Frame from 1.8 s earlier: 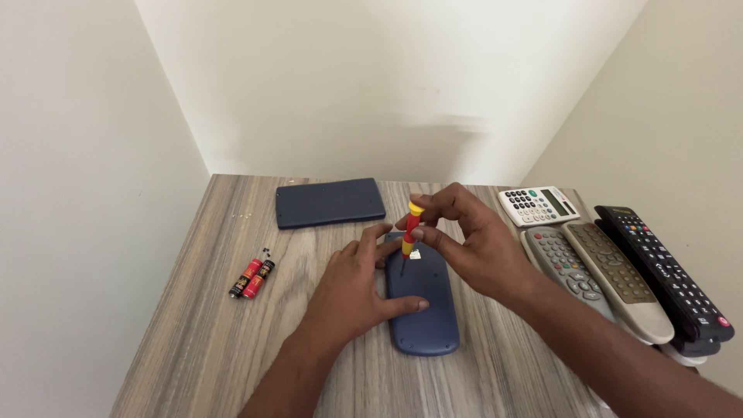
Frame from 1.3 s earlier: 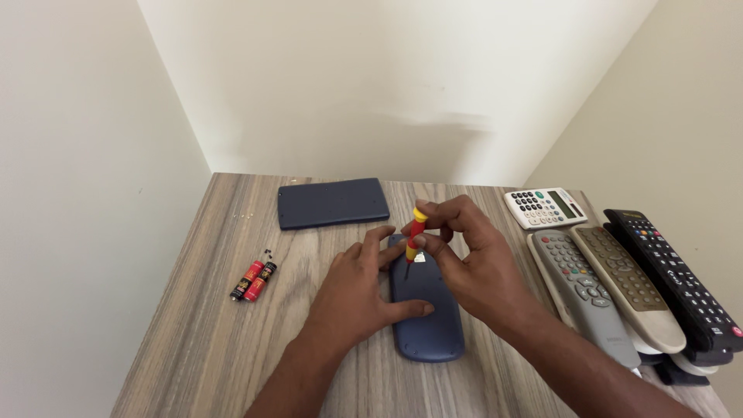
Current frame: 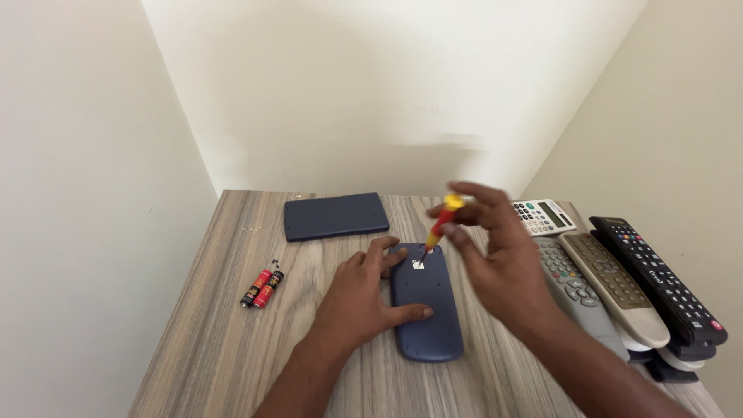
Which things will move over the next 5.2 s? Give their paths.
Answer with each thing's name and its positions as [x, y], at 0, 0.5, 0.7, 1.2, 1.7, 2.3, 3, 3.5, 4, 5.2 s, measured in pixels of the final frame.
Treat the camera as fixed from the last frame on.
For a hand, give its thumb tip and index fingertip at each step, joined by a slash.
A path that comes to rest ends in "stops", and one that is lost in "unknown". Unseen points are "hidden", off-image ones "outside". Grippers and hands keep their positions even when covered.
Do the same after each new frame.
red and yellow screwdriver: [440, 226] [416, 296] [365, 299] [316, 298] [314, 308] stops
blue calculator with white sticker: [425, 301] [414, 286] [414, 286] [414, 286] [414, 286] [414, 286] [414, 286] [414, 286] [424, 269] [438, 275]
tiny dark screw: hidden hidden hidden hidden hidden [284, 256] [311, 260] hidden hidden [452, 324]
left hand: [434, 320]/[392, 238] [346, 256]/[335, 232] [291, 244]/[285, 231] [253, 256]/[250, 242] [253, 259]/[253, 248] [252, 258]/[254, 249] [297, 267]/[299, 261] [360, 277]/[356, 273] [383, 289]/[378, 288] [450, 332]/[444, 327]
right hand: [448, 234]/[450, 193] [423, 319]/[438, 305] [368, 325]/[386, 314] [320, 310]/[330, 300] [286, 256]/[296, 250] [288, 259]/[298, 260] [311, 260]/[326, 267] [379, 321]/[394, 275] [402, 325]/[410, 273] [458, 334]/[452, 326]

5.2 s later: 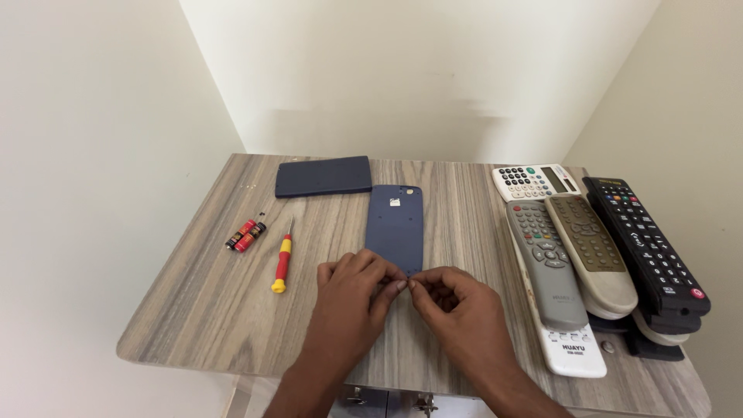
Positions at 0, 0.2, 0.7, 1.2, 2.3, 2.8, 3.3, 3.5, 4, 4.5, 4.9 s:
red and yellow screwdriver: [284, 257] [284, 257] [284, 257] [284, 257] [284, 257] [284, 257] [284, 257] [284, 257] [270, 277] [454, 213] [463, 244]
blue calculator with white sticker: [395, 231] [395, 231] [392, 233] [387, 231] [386, 235] [387, 235] [387, 228] [394, 216] [382, 227] stops
left hand: [401, 286]/[398, 282] [402, 289]/[399, 286] [396, 288]/[370, 233] [393, 286]/[367, 230] [392, 290]/[368, 230] [394, 291]/[367, 230] [393, 289]/[367, 235] [389, 290]/[376, 247] [386, 285]/[377, 241] [400, 301]/[385, 237] [393, 290]/[387, 242]
right hand: [414, 291]/[413, 285] [413, 291]/[414, 285] [412, 279]/[417, 272] [414, 278]/[417, 270] [409, 283]/[411, 275] [426, 277]/[410, 265] [387, 257]/[379, 243] [317, 254]/[292, 252] [271, 280]/[265, 283] [475, 200]/[474, 194] [482, 232]/[494, 224]

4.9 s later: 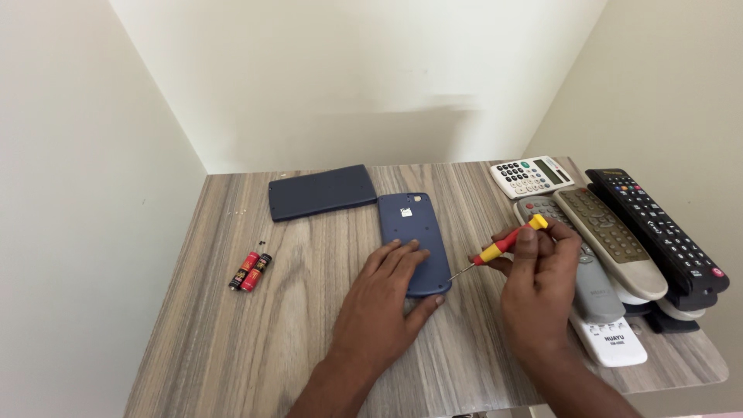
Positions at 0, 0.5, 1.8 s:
red and yellow screwdriver: [499, 246] [495, 253] [460, 250]
right hand: [526, 234]/[531, 224] [518, 241]/[528, 230] [468, 250]/[472, 217]

